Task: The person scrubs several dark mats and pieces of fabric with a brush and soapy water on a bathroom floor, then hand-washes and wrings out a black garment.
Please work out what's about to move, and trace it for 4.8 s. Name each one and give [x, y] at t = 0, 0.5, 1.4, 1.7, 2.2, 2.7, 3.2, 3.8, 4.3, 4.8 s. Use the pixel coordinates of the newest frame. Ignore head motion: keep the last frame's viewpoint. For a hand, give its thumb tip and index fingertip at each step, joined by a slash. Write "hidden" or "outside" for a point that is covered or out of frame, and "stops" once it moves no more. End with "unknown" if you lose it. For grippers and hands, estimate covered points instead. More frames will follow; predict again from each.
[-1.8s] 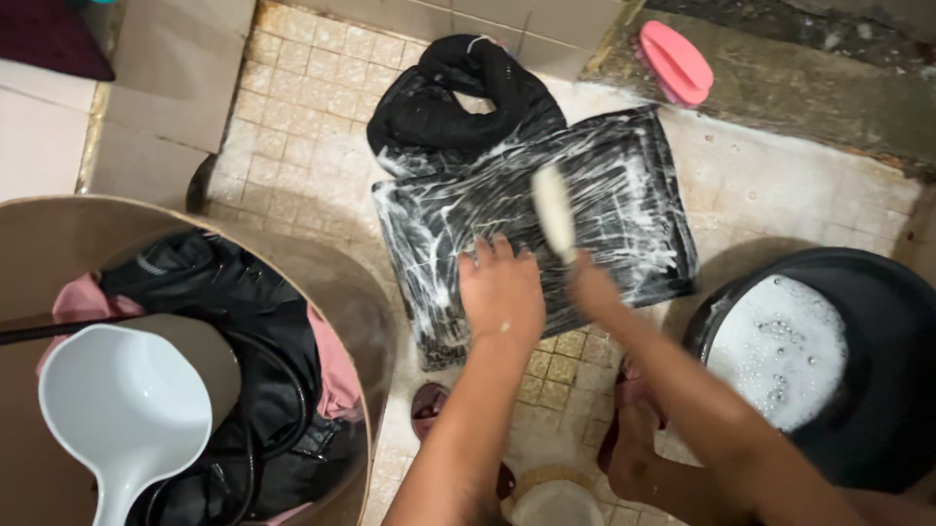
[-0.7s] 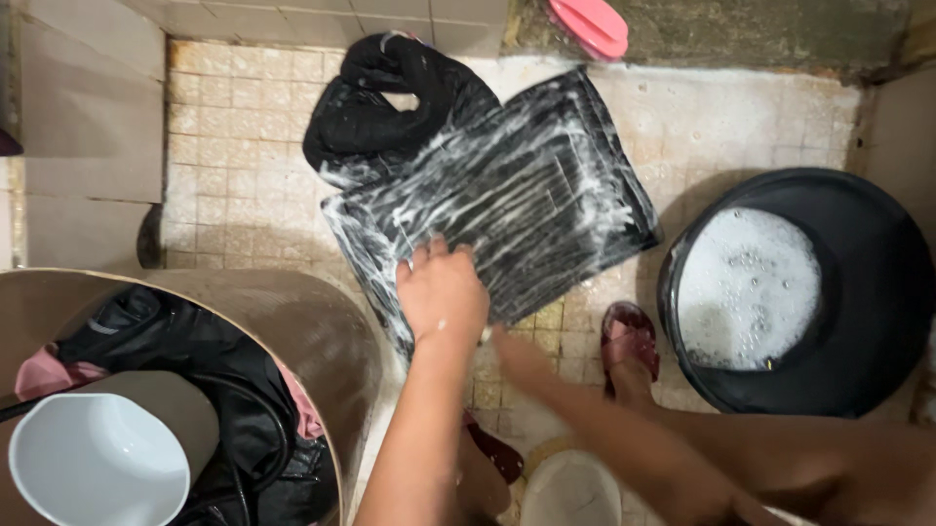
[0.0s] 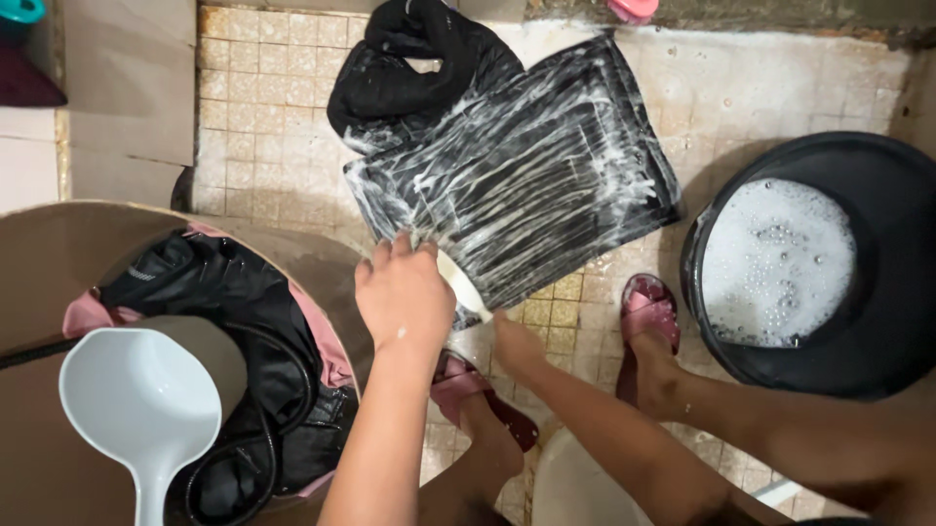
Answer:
white long-handled scrub brush: [461, 286] [610, 255] [588, 136] [602, 178] [594, 219] [638, 239] [617, 128] [616, 111] [656, 272] [621, 105]
dark rectangular mat: [515, 178] [515, 178] [515, 178] [498, 199] [506, 189] [492, 212] stops
left hand: [427, 271]/[427, 253] [437, 294]/[441, 270] [436, 247]/[441, 244] [495, 273]/[493, 271] [488, 289]/[489, 291] [499, 300]/[508, 279] [507, 284]/[540, 251] stops
right hand: [503, 330]/[503, 324] [608, 324]/[614, 311] [664, 195]/[671, 166] [650, 264]/[649, 234] [636, 282]/[637, 253] [658, 315]/[665, 276] [634, 196]/[642, 170] [625, 181]/[633, 151] [667, 348]/[676, 308] [637, 180]/[642, 148]

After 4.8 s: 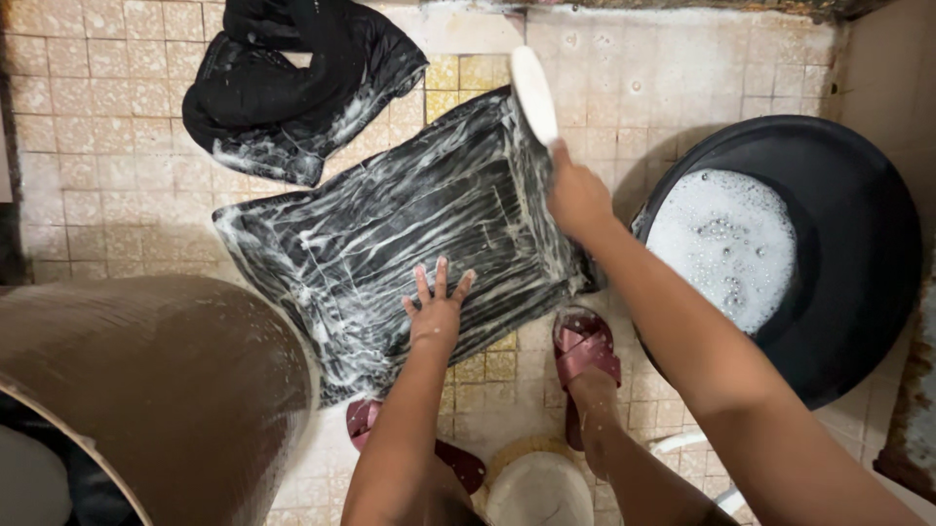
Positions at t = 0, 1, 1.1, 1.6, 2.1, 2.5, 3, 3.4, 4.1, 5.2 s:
white long-handled scrub brush: [534, 101] [548, 153] [566, 236] [527, 123] [544, 168] [552, 215] [548, 175] [545, 163] [584, 268] [560, 117]
dark rectangular mat: [409, 241] [408, 239] [410, 241] [403, 230] [401, 227] [410, 215] [410, 215] [409, 215] [418, 211] [403, 219]
left hand: [441, 315]/[471, 272] [446, 314]/[476, 268] [445, 313]/[475, 267] [444, 316]/[474, 263] [446, 317]/[457, 242] [452, 308]/[458, 242] [443, 314]/[454, 243] [444, 314]/[455, 244] [448, 311]/[456, 249] [432, 313]/[456, 258]
right hand: [562, 185]/[564, 147] [580, 245]/[577, 204] [597, 330]/[594, 277] [554, 205]/[552, 167] [574, 250]/[575, 211] [597, 299]/[590, 250] [589, 256]/[588, 216] [575, 242]/[573, 206] [607, 348]/[613, 301] [577, 208]/[585, 170]

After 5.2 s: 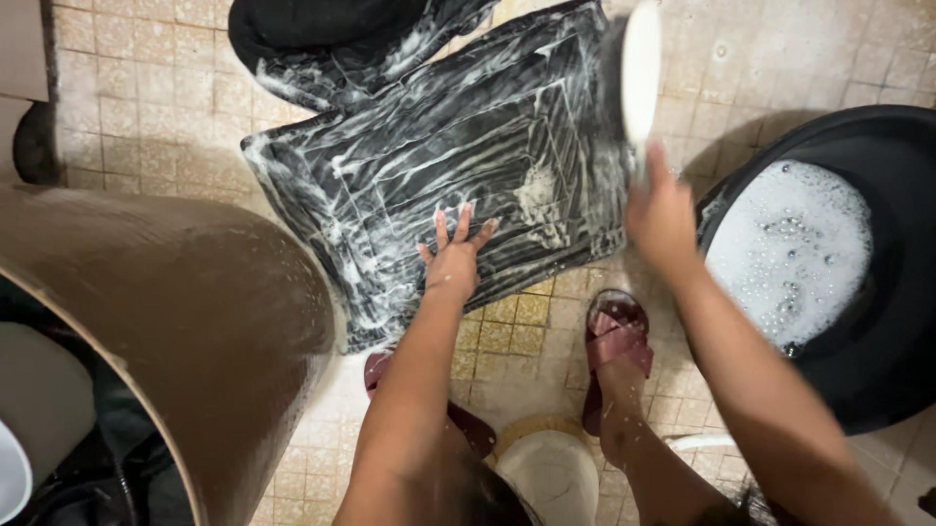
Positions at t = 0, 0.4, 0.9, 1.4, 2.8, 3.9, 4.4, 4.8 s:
white long-handled scrub brush: [638, 80] [454, 142] [545, 104] [579, 146] [589, 161] [573, 224] [529, 214] [498, 227]
left hand: [462, 275]/[495, 221] [473, 274]/[465, 218] [445, 294]/[410, 249] [446, 295]/[401, 254] stops
right hand: [637, 186]/[654, 145] [518, 230]/[501, 179] [551, 206]/[563, 186] [578, 244]/[575, 244] [582, 254]/[576, 257] [580, 321]/[574, 322] [552, 302]/[555, 308] [533, 317]/[532, 319]

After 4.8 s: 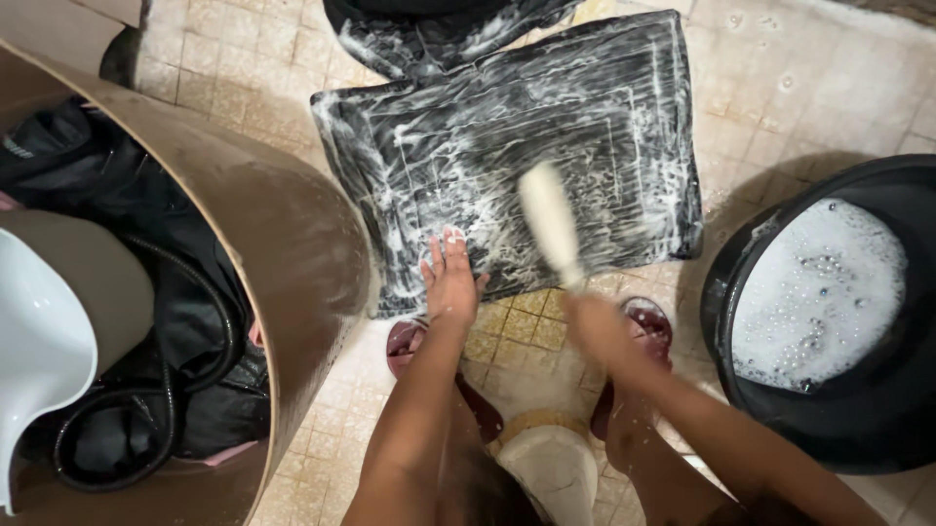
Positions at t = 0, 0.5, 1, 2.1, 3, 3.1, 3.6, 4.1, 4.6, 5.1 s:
white long-handled scrub brush: [551, 224] [565, 202] [592, 176] [637, 222] [573, 161] [485, 171] [466, 206] [525, 181] [604, 165] [480, 192]
left hand: [486, 277]/[455, 233] [487, 274]/[457, 236] [485, 276]/[454, 234] [490, 279]/[458, 235] [481, 227]/[456, 214] [461, 220]/[442, 213] [461, 230]/[430, 215] [493, 262]/[436, 212] [494, 275]/[440, 208] [488, 278]/[448, 220]
right hand: [572, 316]/[570, 318] [593, 296]/[593, 303] [596, 266]/[596, 274] [613, 206]/[610, 208] [536, 234]/[541, 226] [514, 243]/[511, 223] [507, 235]/[520, 226] [557, 220]/[576, 219] [632, 204]/[649, 205] [523, 231]/[529, 226]

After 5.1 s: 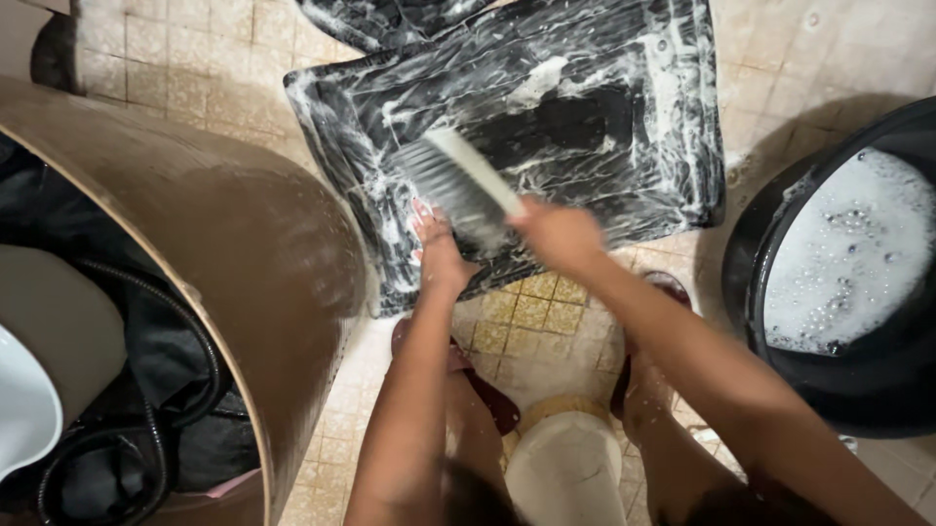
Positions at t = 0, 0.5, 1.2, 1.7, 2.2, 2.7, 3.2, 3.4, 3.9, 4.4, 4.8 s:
white long-handled scrub brush: [468, 183] [597, 122] [422, 146] [632, 78] [409, 131] [642, 51] [437, 236] [473, 233] [675, 188] [516, 266] [650, 220]
left hand: [482, 270]/[436, 213] [485, 267]/[428, 198] [485, 269]/[424, 202] [484, 263]/[425, 199] [485, 260]/[422, 200] [483, 255]/[420, 199] [422, 267]/[418, 235] [413, 275]/[401, 232] [442, 269]/[414, 228] [421, 283]/[415, 225] [424, 278]/[417, 226]
right hand: [516, 220]/[521, 214] [623, 160]/[647, 158] [461, 174]/[485, 166] [644, 121]/[667, 124] [444, 156]/[467, 147] [643, 95]/[667, 101] [476, 272]/[489, 269] [514, 267]/[528, 261] [670, 236]/[676, 243] [552, 298]/[558, 290] [663, 272]/[671, 279]

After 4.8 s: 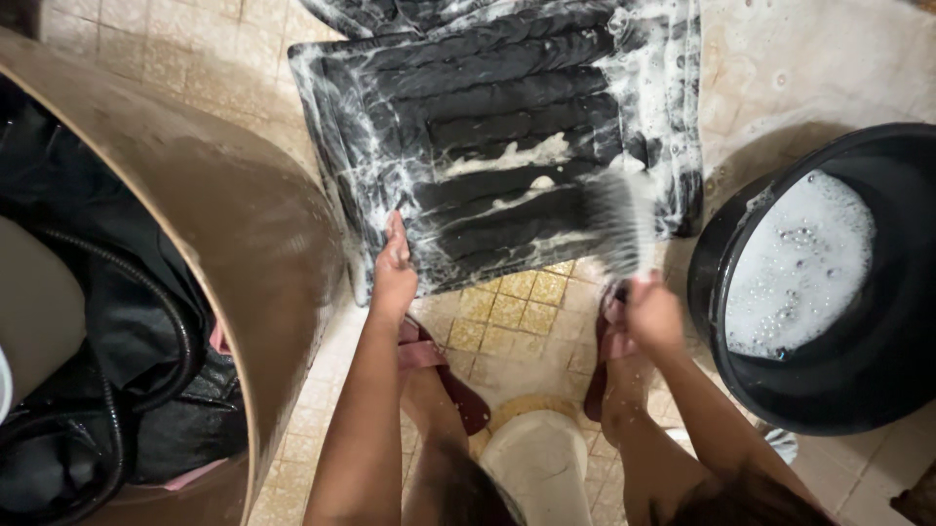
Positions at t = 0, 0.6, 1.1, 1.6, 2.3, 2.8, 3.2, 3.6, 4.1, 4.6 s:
white long-handled scrub brush: [629, 226] [503, 289] [637, 247] [511, 182] [845, 260] [784, 271] [772, 254] stops
dark rectangular mat: [506, 143] [506, 143] [506, 143] [506, 143] [506, 143] [506, 143] [505, 143] [493, 134] [494, 180] [590, 225]
left hand: [405, 271]/[401, 219] [400, 230]/[397, 215] [434, 244]/[408, 211] [440, 247]/[412, 205] [533, 199]/[507, 137] [609, 194]/[599, 116] [609, 154]/[603, 71] [642, 112]/[635, 30] [623, 86]/outside [492, 156]/[503, 124]
right hand: [638, 277]/[646, 284] [546, 319]/[557, 312] [647, 302]/[654, 306] [551, 219]/[570, 211] [801, 317]/[819, 327] [768, 300]/[782, 282] [674, 169]/[667, 186] [649, 141]/[658, 149] [632, 171]/[627, 130] [855, 453]/[814, 368]

